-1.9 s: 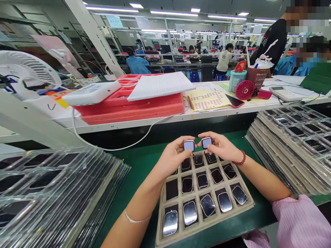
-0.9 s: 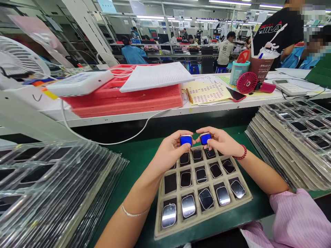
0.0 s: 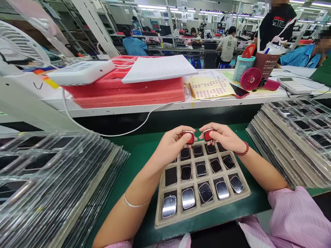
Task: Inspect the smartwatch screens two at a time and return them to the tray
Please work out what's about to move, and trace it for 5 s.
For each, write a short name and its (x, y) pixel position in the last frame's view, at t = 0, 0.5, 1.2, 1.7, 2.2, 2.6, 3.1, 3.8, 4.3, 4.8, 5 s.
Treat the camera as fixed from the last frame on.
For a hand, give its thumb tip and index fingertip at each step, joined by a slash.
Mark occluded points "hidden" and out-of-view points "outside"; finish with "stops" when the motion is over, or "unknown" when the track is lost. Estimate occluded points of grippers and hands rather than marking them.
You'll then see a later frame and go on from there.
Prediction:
pink-cased square smartwatch: (189, 137) (190, 138) (189, 136) (187, 139) (188, 136) (189, 135) (188, 136) (189, 133) (169, 118) (192, 134) (192, 134)
pink-cased square smartwatch: (208, 135) (213, 133) (210, 133) (209, 138) (208, 134) (208, 134) (209, 134) (207, 129) (221, 116) (211, 130) (211, 132)
left hand: (196, 134)/(196, 133) (194, 131)/(197, 130) (196, 140)/(196, 130) (196, 138)/(196, 135) (196, 141)/(195, 132) (196, 143)/(195, 131) (196, 141)/(196, 132) (196, 141)/(193, 122) (163, 112)/(181, 119) (196, 139)/(195, 124) (196, 140)/(197, 127)
right hand: (206, 135)/(200, 132) (207, 136)/(205, 135) (207, 140)/(202, 130) (207, 138)/(201, 136) (208, 139)/(199, 129) (210, 143)/(200, 129) (209, 140)/(199, 129) (206, 141)/(201, 120) (223, 112)/(208, 118) (207, 138)/(202, 126) (207, 139)/(202, 129)

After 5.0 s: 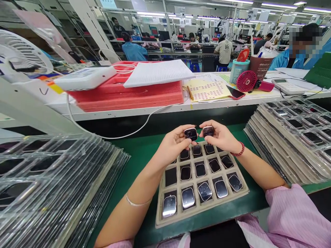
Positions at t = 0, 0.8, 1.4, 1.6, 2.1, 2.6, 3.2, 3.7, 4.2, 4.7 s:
pink-cased square smartwatch: (190, 134) (191, 136) (191, 136) (190, 137) (190, 139) (191, 137) (186, 158) (189, 143) (191, 133) (186, 135)
pink-cased square smartwatch: (208, 132) (207, 134) (209, 134) (206, 135) (207, 137) (208, 136) (210, 133) (203, 137) (246, 198) (208, 130)
left hand: (194, 139)/(195, 128) (194, 142)/(196, 130) (196, 142)/(196, 131) (196, 141)/(195, 130) (197, 140)/(196, 134) (194, 143)/(197, 130) (176, 171)/(199, 150) unknown
right hand: (205, 138)/(200, 129) (206, 141)/(199, 130) (206, 140)/(200, 133) (207, 142)/(198, 133) (206, 140)/(199, 135) (207, 142)/(200, 136) (207, 139)/(200, 129) (208, 133)/(198, 128) (279, 230)/(212, 182) (207, 135)/(201, 122)

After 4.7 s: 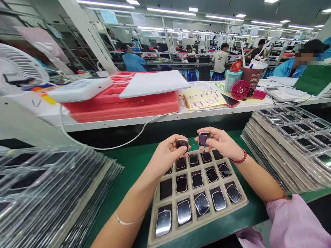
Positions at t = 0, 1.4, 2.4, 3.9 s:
pink-cased square smartwatch: (182, 145) (174, 147) (181, 142) (187, 144)
pink-cased square smartwatch: (204, 139) (218, 134) (202, 140) (197, 142)
left hand: (191, 148)/(188, 141) (179, 167)/(177, 140) (187, 146)/(188, 133) (188, 145)/(191, 137)
right hand: (203, 143)/(197, 131) (214, 150)/(210, 128) (204, 148)/(194, 135) (199, 151)/(193, 139)

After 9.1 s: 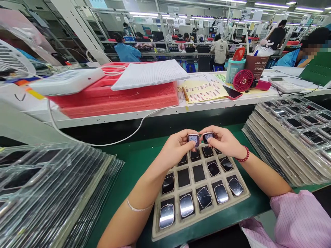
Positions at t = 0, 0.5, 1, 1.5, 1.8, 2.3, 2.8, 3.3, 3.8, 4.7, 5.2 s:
left hand: (200, 143)/(200, 136) (199, 144)/(200, 138) (196, 144)/(197, 129) (197, 143)/(198, 131) (199, 144)/(197, 127) (199, 137)/(199, 131) (199, 143)/(199, 131) (199, 140)/(199, 136) (199, 140)/(200, 137) (198, 143)/(197, 132) (198, 143)/(197, 131)
right hand: (207, 140)/(199, 135) (206, 140)/(199, 136) (207, 141)/(200, 125) (208, 141)/(199, 131) (209, 143)/(198, 128) (207, 138)/(201, 130) (208, 142)/(200, 128) (207, 138)/(200, 134) (206, 139)/(199, 136) (208, 143)/(198, 131) (208, 143)/(198, 131)

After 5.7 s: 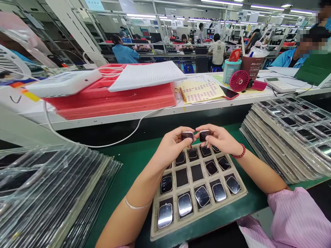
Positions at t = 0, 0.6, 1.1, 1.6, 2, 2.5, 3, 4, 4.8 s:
left hand: (195, 140)/(195, 132) (193, 141)/(194, 132) (191, 145)/(195, 129) (194, 143)/(195, 130) (197, 143)/(195, 130) (197, 138)/(195, 136) (192, 133)/(196, 129) (196, 141)/(195, 134) (193, 143)/(194, 128)
right hand: (205, 140)/(196, 131) (208, 143)/(195, 131) (208, 142)/(196, 129) (207, 141)/(197, 130) (206, 142)/(197, 131) (204, 138)/(197, 134) (204, 137)/(202, 136) (206, 140)/(198, 133) (207, 140)/(199, 132)

